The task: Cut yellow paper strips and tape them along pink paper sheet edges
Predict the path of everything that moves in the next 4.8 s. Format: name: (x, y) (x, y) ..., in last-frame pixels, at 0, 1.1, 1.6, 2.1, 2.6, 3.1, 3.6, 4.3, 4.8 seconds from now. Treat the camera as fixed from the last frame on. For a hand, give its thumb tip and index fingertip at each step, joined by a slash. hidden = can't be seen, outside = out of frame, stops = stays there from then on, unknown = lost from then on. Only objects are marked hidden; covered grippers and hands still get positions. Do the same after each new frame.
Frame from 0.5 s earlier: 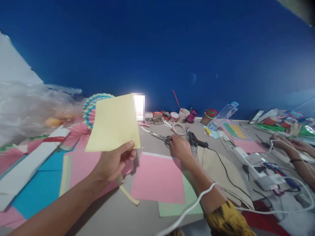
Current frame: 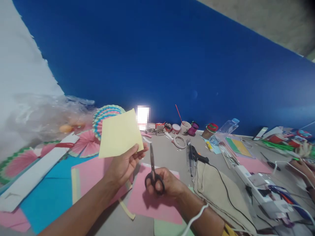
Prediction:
yellow paper sheet: (121, 134) (124, 137) (122, 136) (126, 137) (130, 138) (127, 134) (131, 138) (136, 132) (143, 149)
black-handled scissors: (154, 172) (151, 170) (150, 171) (152, 171) (153, 170) (154, 170) (157, 171) (162, 167) (163, 169)
right hand: (155, 188)/(146, 187) (152, 179)/(150, 185) (151, 181)/(149, 190) (156, 178)/(147, 187) (156, 176)/(147, 188) (162, 175)/(149, 189) (165, 174)/(150, 187) (155, 183)/(157, 179) (158, 182)/(160, 177)

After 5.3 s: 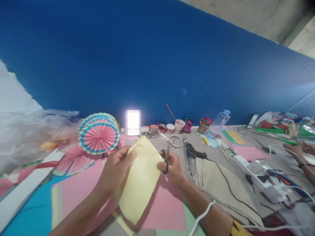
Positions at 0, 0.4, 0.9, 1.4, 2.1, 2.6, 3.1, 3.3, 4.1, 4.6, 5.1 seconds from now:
yellow paper sheet: (140, 178) (149, 175) (148, 179) (163, 184) (159, 165) (139, 139) (131, 151) (133, 157) (144, 153) (150, 155) (139, 154)
black-handled scissors: (167, 157) (171, 156) (170, 159) (181, 145) (184, 140) (176, 167) (167, 158) (162, 172) (172, 156) (176, 154) (176, 190)
left hand: (140, 151)/(137, 157) (144, 155)/(136, 162) (142, 158)/(134, 165) (147, 173)/(149, 167) (148, 170)/(148, 169) (133, 151)/(131, 150) (138, 160)/(137, 157) (138, 162)/(137, 157) (151, 171)/(148, 168) (146, 167)/(148, 164) (140, 161)/(139, 159)
right hand: (155, 165)/(159, 156) (161, 163)/(167, 155) (162, 165)/(166, 157) (171, 152)/(174, 146) (177, 142)/(178, 143) (174, 177)/(178, 174) (154, 173)/(160, 159) (148, 186)/(156, 166) (159, 163)/(164, 159) (164, 158)/(168, 157) (173, 202)/(178, 202)

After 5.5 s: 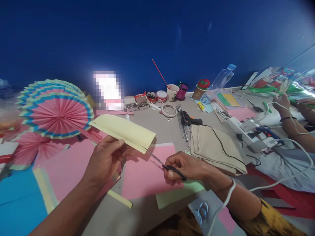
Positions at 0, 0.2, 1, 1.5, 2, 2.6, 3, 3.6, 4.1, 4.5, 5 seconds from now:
yellow paper sheet: (124, 131) (126, 132) (127, 134) (129, 133) (128, 133) (129, 136) (131, 137) (135, 139) (139, 140) (141, 142) (142, 141)
black-handled scissors: (165, 167) (162, 166) (163, 163) (163, 163) (163, 165) (163, 165) (162, 164) (161, 164) (159, 164) stops
left hand: (128, 140)/(128, 137) (131, 142)/(131, 138) (132, 143)/(134, 137) (134, 142)/(132, 137) (134, 142)/(134, 138) (133, 143)/(134, 138) (134, 144)/(136, 139) (137, 146)/(139, 142) (140, 148)/(140, 145) (142, 151)/(142, 148) (138, 147)/(141, 145)
right hand: (162, 181)/(170, 180) (160, 177)/(168, 181) (164, 173)/(171, 179) (162, 174)/(170, 179) (161, 177)/(169, 177) (161, 180)/(169, 178) (161, 182)/(169, 178) (159, 180)/(168, 179) (158, 179)/(167, 179) (154, 182)/(164, 178) (154, 181)/(162, 176)

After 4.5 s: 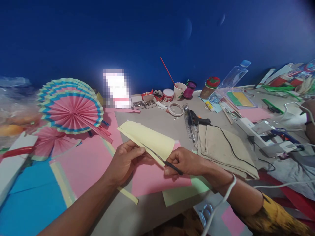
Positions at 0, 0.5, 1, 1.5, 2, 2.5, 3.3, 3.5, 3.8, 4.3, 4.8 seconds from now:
black-handled scissors: (164, 161) (164, 161) (165, 162) (163, 161) (165, 164) (175, 134) (152, 124) (154, 122) (153, 123) (151, 126) (151, 126)
left hand: (149, 149)/(149, 145) (145, 145)/(148, 143) (145, 146)/(147, 143) (145, 148)/(148, 148) (144, 148)/(146, 146) (140, 147)/(145, 143) (140, 150)/(147, 144) stops
right hand: (161, 180)/(170, 177) (160, 179)/(168, 175) (161, 179)/(172, 179) (157, 179)/(170, 178) (164, 180)/(172, 183) (173, 149)/(186, 145) (161, 127)/(162, 127) (163, 128)/(162, 125) (162, 130)/(161, 130) (128, 99)/(134, 94) (121, 96)/(128, 91)

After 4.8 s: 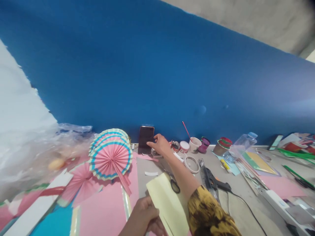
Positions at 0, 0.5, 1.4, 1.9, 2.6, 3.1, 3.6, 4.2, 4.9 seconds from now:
yellow paper sheet: (167, 204) (168, 205) (171, 206) (173, 205) (172, 198) (172, 198) (174, 199) stops
black-handled scissors: (172, 182) (172, 182) (172, 178) (175, 179) outside outside outside outside outside
left hand: (161, 214)/(166, 207) (161, 214)/(166, 207) (162, 213)/(168, 206) (164, 209)/(167, 202) (164, 207)/(165, 203) (164, 208)/(165, 206) (164, 207)/(161, 210) (167, 210)/(164, 214) (168, 211)/(165, 216)
right hand: (148, 143)/(154, 139) (150, 143)/(155, 140) (178, 186)/(178, 181) (179, 183)/(180, 179) outside outside outside outside outside

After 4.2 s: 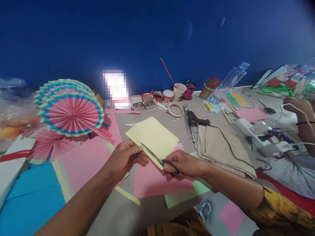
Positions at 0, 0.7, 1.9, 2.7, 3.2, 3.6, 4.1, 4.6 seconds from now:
yellow paper sheet: (153, 139) (153, 140) (155, 141) (156, 139) (156, 139) (162, 134) (160, 138) (153, 122)
black-handled scissors: (161, 161) (160, 162) (156, 161) (155, 159) (154, 159) (157, 149) (165, 127) (156, 115)
narrow yellow paper strip: hidden hidden hidden hidden hidden (147, 156) (139, 141) (136, 152)
left hand: (146, 148)/(144, 151) (146, 148)/(145, 152) (145, 149)/(145, 151) (144, 147)/(142, 151) (144, 148)/(144, 150) (144, 149)/(144, 151) (135, 138)/(132, 141) (133, 148)/(129, 149)
right hand: (158, 170)/(166, 175) (157, 173)/(166, 175) (154, 171)/(163, 176) (154, 169)/(162, 175) (152, 168)/(162, 174) (152, 155)/(161, 163) (173, 134)/(174, 128) (163, 118)/(160, 114)

